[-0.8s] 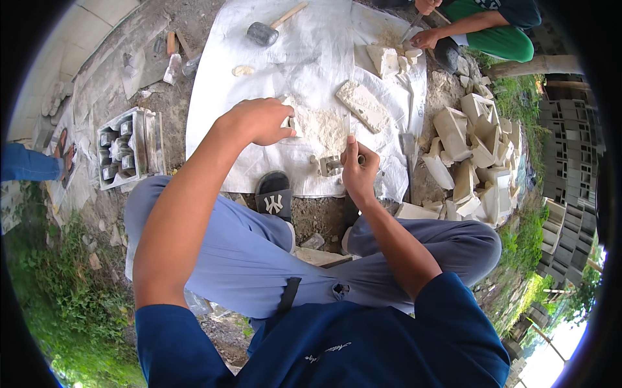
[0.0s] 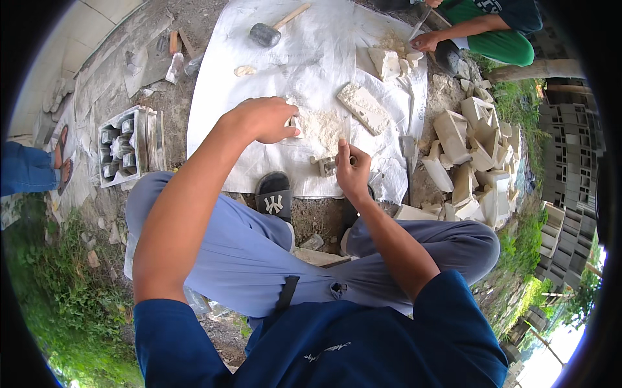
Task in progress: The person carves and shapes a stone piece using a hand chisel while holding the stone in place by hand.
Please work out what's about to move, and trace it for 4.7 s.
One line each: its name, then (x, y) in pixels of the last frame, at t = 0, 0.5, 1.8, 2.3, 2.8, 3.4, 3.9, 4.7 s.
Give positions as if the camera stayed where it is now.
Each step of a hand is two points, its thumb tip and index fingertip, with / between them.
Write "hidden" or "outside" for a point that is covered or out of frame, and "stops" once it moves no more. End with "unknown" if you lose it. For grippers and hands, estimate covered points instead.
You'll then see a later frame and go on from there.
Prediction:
metal hammer with pipe handle: (338, 164) (343, 158) (348, 153) (354, 144) (352, 128) (373, 119) (354, 125) (350, 104)
left hand: (295, 131)/(291, 115) (290, 135)/(286, 117) (298, 132)/(295, 114) (296, 130)/(292, 114) (291, 133)/(287, 116) (292, 129)/(288, 114) (293, 121)/(289, 107) (292, 109)/(287, 98)
right hand: (342, 142)/(342, 166) (361, 130)/(354, 155) (353, 132)/(351, 155) (352, 126)/(350, 143) (358, 107)/(354, 130) (384, 90)/(374, 112) (355, 106)/(352, 120) (353, 89)/(348, 79)

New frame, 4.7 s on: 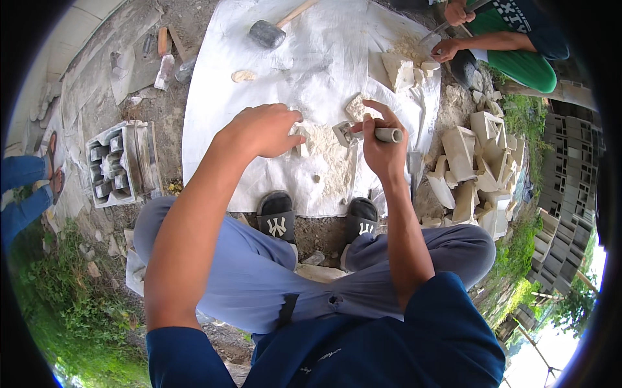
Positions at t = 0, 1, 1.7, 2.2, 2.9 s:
right hand: (368, 116)/(363, 104) (358, 123)/(349, 114) (373, 119)/(368, 127) (356, 118)/(353, 132) (353, 128)/(351, 138)

